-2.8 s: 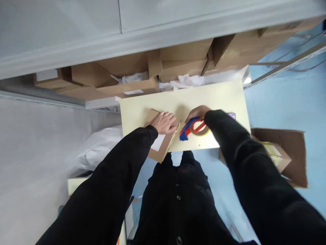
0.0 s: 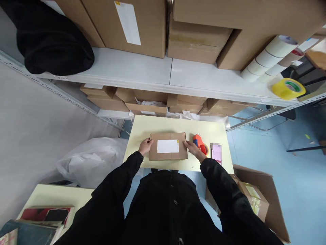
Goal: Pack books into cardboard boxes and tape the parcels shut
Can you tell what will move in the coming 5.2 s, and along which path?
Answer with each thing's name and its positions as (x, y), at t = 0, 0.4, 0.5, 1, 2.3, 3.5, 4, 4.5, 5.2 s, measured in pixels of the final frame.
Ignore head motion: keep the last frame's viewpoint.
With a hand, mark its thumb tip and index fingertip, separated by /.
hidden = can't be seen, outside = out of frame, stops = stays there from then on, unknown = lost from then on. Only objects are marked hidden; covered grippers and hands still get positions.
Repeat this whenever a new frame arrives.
small taped cardboard parcel with white label: (168, 146) (168, 146) (168, 147) (167, 145) (165, 147) (222, 166) (252, 206) (258, 211) (239, 199)
red and blue tape dispenser: (200, 144) (200, 143) (200, 142) (236, 73) (224, 76) stops
left hand: (154, 140)/(153, 140) (157, 145)/(151, 135) (159, 146)/(154, 136) (163, 148)/(161, 137) (157, 138)/(155, 141) (226, 163)/(221, 152) (273, 197)/(264, 192) (286, 206)/(277, 203) (208, 172)/(202, 166)
right hand: (186, 142)/(184, 143) (199, 153)/(198, 148) (201, 151)/(200, 146) (230, 89)/(235, 78) (185, 147)/(188, 141) (272, 209)/(267, 199) outside/(283, 236) (284, 238)/(279, 237) (225, 173)/(227, 166)

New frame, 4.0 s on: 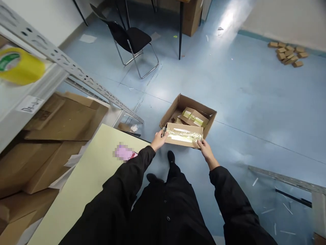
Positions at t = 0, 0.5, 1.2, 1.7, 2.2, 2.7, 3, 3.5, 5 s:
small taped cardboard parcel with white label: (184, 135) (191, 129) (180, 139) (180, 139) (180, 139) hidden hidden hidden hidden
left hand: (167, 133)/(167, 132) (181, 122)/(182, 122) (122, 193)/(122, 188) (104, 231)/(106, 221) outside/(91, 237) outside outside outside outside
right hand: (198, 140)/(196, 138) (199, 135)/(203, 132) (138, 165)/(136, 154) (128, 169)/(126, 158) (102, 200)/(92, 193) (92, 233)/(87, 233) outside outside unknown

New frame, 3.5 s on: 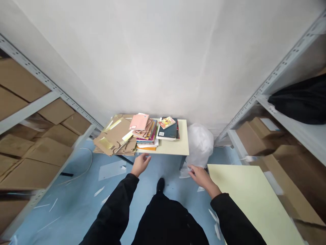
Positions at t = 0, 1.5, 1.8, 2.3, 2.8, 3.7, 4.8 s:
small pink book with colorful cover picture: (140, 122) (143, 120) (152, 128) (171, 149) (209, 179) (273, 226) (290, 230)
left hand: (151, 157)/(149, 156) (144, 131)/(144, 127) (148, 129)/(151, 128) (173, 140)/(176, 140) (201, 170)/(201, 169) (256, 213)/(247, 211) (269, 205)/(262, 205)
right hand: (190, 173)/(187, 168) (147, 122)/(149, 125) (157, 127)/(159, 127) (177, 148)/(177, 145) (221, 182)/(217, 182) outside/(292, 243) outside/(316, 236)

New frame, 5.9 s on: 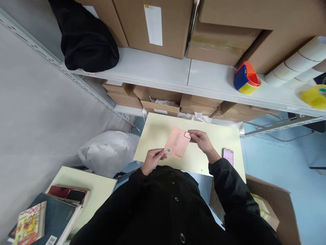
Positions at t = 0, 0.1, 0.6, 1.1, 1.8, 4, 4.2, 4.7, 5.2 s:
small pink book with colorful cover picture: (177, 143) (178, 143) (177, 145) (174, 146) (171, 143) (153, 121) stops
left hand: (166, 151)/(167, 153) (167, 152)/(168, 154) (168, 155)/(169, 158) (165, 157)/(166, 152) (160, 151)/(161, 155) (145, 124)/(148, 125) (145, 124)/(150, 126) (148, 128)/(151, 130) (149, 145)/(151, 147)
right hand: (190, 134)/(188, 133) (190, 134)/(188, 132) (184, 137)/(182, 130) (177, 134)/(179, 133) (181, 134)/(180, 133) (158, 126)/(160, 121) (159, 126)/(162, 121) (163, 130)/(166, 126) (171, 148)/(172, 146)

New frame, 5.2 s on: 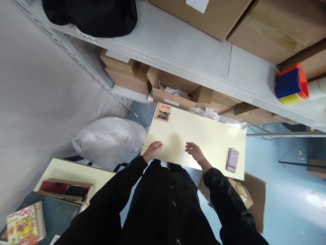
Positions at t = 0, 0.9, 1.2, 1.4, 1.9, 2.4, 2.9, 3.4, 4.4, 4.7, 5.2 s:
white foam wrapping sheet: hidden hidden hidden hidden hidden hidden (105, 148) (93, 150) (158, 159) (188, 162) (199, 155)
left hand: (164, 144)/(163, 144) (170, 184)/(166, 176) (159, 193)/(158, 184) (150, 198)/(147, 191) (113, 187)/(114, 183) (103, 150)/(99, 146) (99, 149)/(92, 137) (61, 152)/(65, 158) (133, 151)/(129, 155) (173, 150)/(168, 151) (187, 150)/(181, 146)
right hand: (186, 148)/(186, 145) (190, 161)/(187, 157) (178, 164)/(175, 157) (165, 165)/(163, 159) (124, 157)/(125, 154) (113, 143)/(111, 140) (102, 145)/(103, 145) (108, 158)/(100, 132) (188, 146)/(190, 150) (215, 158)/(213, 155) (222, 153)/(221, 151)

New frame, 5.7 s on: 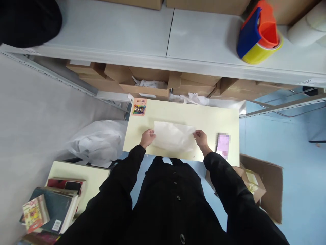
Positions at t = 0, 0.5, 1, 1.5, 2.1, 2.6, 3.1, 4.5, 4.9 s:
small pink book with colorful cover picture: (140, 107) (140, 107) (140, 107) (140, 107) (140, 107) (140, 108) (139, 110) (175, 142) (175, 142)
white foam wrapping sheet: (174, 137) (171, 139) (165, 140) (164, 141) (161, 141) stops
left hand: (156, 136)/(154, 134) (152, 137)/(152, 134) (145, 138)/(145, 134) (150, 149)/(152, 136) (147, 140)/(148, 134) (130, 113)/(132, 111) (135, 114)/(136, 114) (168, 159)/(171, 152) (167, 159)/(171, 152)
right hand: (193, 133)/(195, 133) (188, 135)/(190, 135) (183, 137)/(184, 132) (179, 152)/(176, 140) (177, 144)/(175, 139) (149, 122)/(149, 116) (142, 115)/(143, 115) (180, 150)/(184, 144) (178, 147)/(184, 140)

